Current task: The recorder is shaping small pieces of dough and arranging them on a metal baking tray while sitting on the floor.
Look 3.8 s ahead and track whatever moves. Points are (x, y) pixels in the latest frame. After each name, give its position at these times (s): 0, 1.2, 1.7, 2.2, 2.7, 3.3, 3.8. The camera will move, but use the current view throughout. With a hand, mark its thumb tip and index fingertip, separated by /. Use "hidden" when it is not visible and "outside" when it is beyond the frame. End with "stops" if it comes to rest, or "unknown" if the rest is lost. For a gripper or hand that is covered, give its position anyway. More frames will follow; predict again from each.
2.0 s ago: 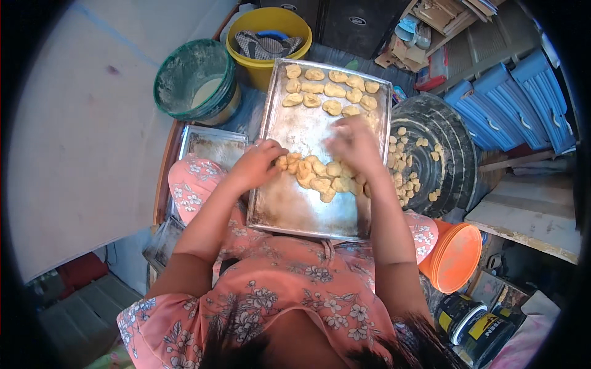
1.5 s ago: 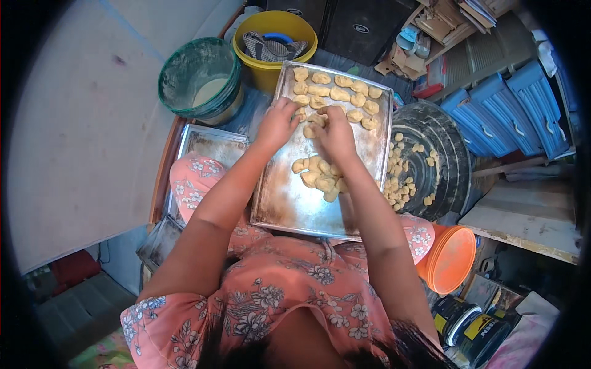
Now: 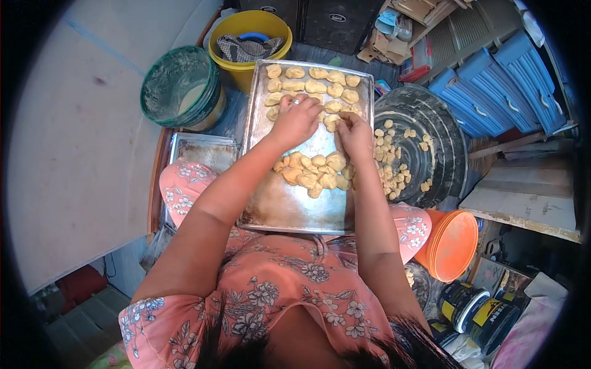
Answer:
small dough piece: (279, 165) (278, 153) (285, 131) (278, 129) (271, 128) stops
small dough piece: hidden hidden hidden hidden hidden (353, 184) (298, 145)
left hand: (317, 121)/(321, 109) (273, 159)/(275, 150) (287, 132)/(286, 124) (292, 127)/(293, 118) (327, 136)/(330, 122) (305, 162)/(309, 149) (271, 138)/(269, 132)
right hand: (338, 120)/(342, 115) (316, 136)/(318, 127) (315, 129)/(320, 123) (331, 133)/(332, 129) (345, 172)/(348, 161) (345, 179)/(352, 160) (302, 149)/(301, 134)

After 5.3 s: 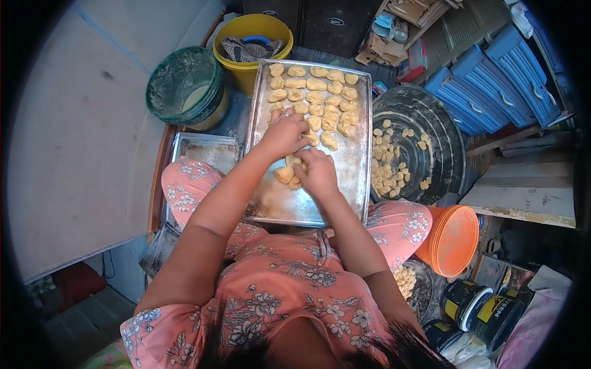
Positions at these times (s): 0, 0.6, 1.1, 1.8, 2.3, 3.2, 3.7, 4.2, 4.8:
small dough piece: (284, 174) (284, 174) (301, 184) (278, 149) (279, 148) (287, 149) stops
small dough piece: hidden hidden hidden (288, 169) (297, 153) hidden hidden hidden (311, 154)
small dough piece: hidden (337, 168) (337, 168) (337, 168) (334, 163) (330, 154) hidden hidden (326, 155)
left hand: (307, 141)/(305, 133) (326, 141)/(326, 136) (305, 168)/(305, 156) (273, 153)/(276, 144) (277, 152)/(276, 144) (307, 165)/(310, 150) (322, 176)/(327, 153) (321, 176)/(329, 156) (274, 111)/(266, 101)
right hand: (299, 162)/(302, 155) (348, 149)/(350, 144) (347, 135)/(358, 131) (290, 173)/(288, 163) (304, 165)/(312, 155) (326, 162)/(333, 148) (374, 175)/(376, 178) (359, 192)/(362, 192) (384, 159)/(381, 154)

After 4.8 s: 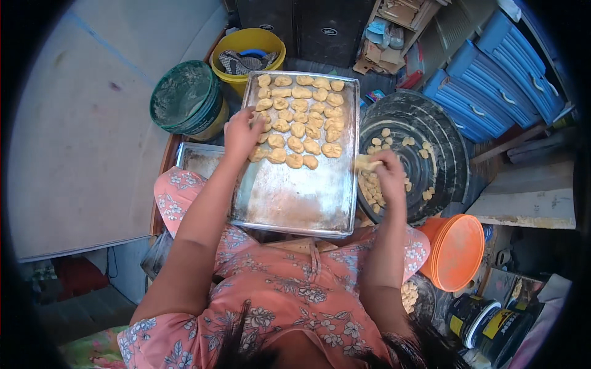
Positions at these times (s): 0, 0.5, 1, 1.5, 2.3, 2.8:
small dough piece: (364, 163) (327, 167) stops
small dough piece: hidden hidden (335, 186) (296, 184) (252, 167) (251, 169)
left hand: (262, 120)/(255, 111) (268, 126)/(267, 114) (289, 181)/(292, 173) (296, 186)/(298, 173) (252, 174)/(252, 162) (323, 229)/(328, 203)
right hand: (374, 165)/(370, 160) (343, 168)/(339, 161) (342, 179)/(342, 174) (307, 178)/(310, 173) (379, 164)/(387, 157) (369, 172)/(388, 165)

